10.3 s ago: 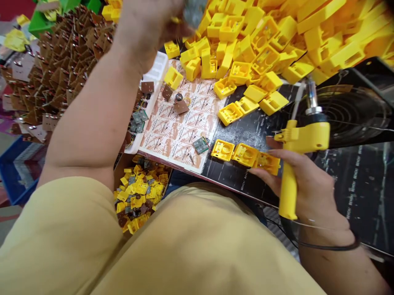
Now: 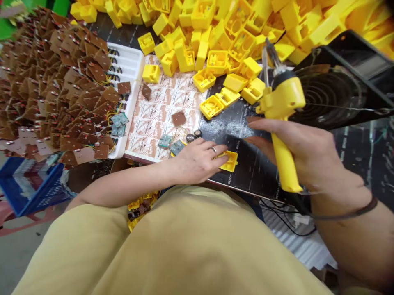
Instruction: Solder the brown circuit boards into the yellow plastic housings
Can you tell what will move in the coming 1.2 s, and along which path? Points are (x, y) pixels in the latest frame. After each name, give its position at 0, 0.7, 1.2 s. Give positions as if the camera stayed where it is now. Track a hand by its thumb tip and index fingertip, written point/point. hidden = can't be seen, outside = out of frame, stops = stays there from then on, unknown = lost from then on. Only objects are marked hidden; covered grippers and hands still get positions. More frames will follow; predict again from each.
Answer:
yellow soldering gun: (283, 100) (247, 95) (247, 97)
yellow plastic housing: (177, 150) (179, 159) (179, 159)
yellow plastic housing: (211, 107) (228, 127) (228, 128)
left hand: (221, 169)/(227, 157) (197, 97)/(200, 89) (198, 121)/(200, 115)
right hand: (241, 137)/(237, 125) (225, 138)/(226, 120) (227, 138)/(222, 122)

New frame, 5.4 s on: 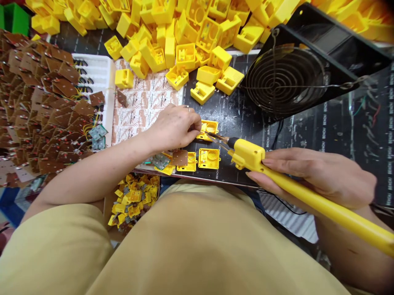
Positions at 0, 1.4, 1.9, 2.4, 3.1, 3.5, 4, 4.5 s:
yellow soldering gun: (249, 156) hidden (386, 139) (323, 118) (248, 118) (254, 125) (251, 126) (221, 131)
yellow plastic housing: (209, 158) (190, 167) hidden hidden hidden hidden hidden hidden
yellow plastic housing: (208, 130) (192, 146) hidden hidden hidden hidden hidden hidden
yellow plastic housing: (229, 80) (229, 80) (228, 81) (229, 113) (218, 149) (232, 149) (237, 153) (235, 154)
yellow plastic housing: (203, 92) (203, 92) hidden hidden (203, 143) (213, 142) (212, 152) (206, 151)
yellow plastic housing: hidden hidden hidden hidden hidden hidden (173, 132) (192, 131)
yellow plastic housing: (208, 75) (208, 75) (218, 58) (185, 103) stops
yellow plastic housing: (177, 77) (177, 77) (171, 74) (150, 103) stops
left hand: (193, 130)/(195, 132) (191, 179)/(196, 158) (215, 101)/(222, 86) (194, 138)/(201, 123) (196, 147)/(207, 125) (216, 151)/(211, 125) (226, 164)/(209, 137) (198, 141)/(193, 121)

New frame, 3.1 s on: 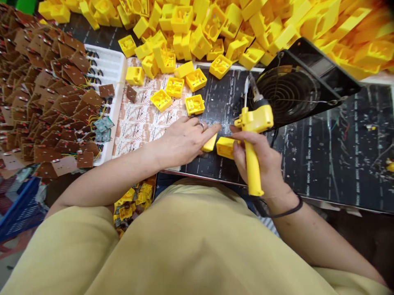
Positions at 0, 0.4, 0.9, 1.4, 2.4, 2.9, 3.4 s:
yellow soldering gun: (255, 120) (258, 128) (255, 129) (228, 132) (244, 130) (258, 127) (248, 126)
yellow plastic housing: (226, 147) (236, 149) (242, 153) (240, 153) (237, 155) (241, 151) hidden
yellow plastic housing: (209, 143) (219, 142) (218, 151) (212, 150) (223, 149) stops
yellow plastic housing: hidden hidden (181, 130) (198, 131) (205, 145) stops
yellow plastic housing: hidden hidden (169, 142) (174, 143) (183, 145) (189, 143) (189, 143)
left hand: (202, 146)/(213, 126) (221, 151)/(217, 127) (232, 162)/(213, 138) (205, 140)/(200, 122) (185, 154)/(185, 128) (129, 93)/(130, 91) (146, 141)/(152, 138)
right hand: (235, 144)/(232, 134) (235, 157)/(237, 144) (233, 161)/(236, 146) (215, 159)/(216, 147) (223, 161)/(223, 143) (229, 156)/(236, 134) (226, 151)/(220, 140)

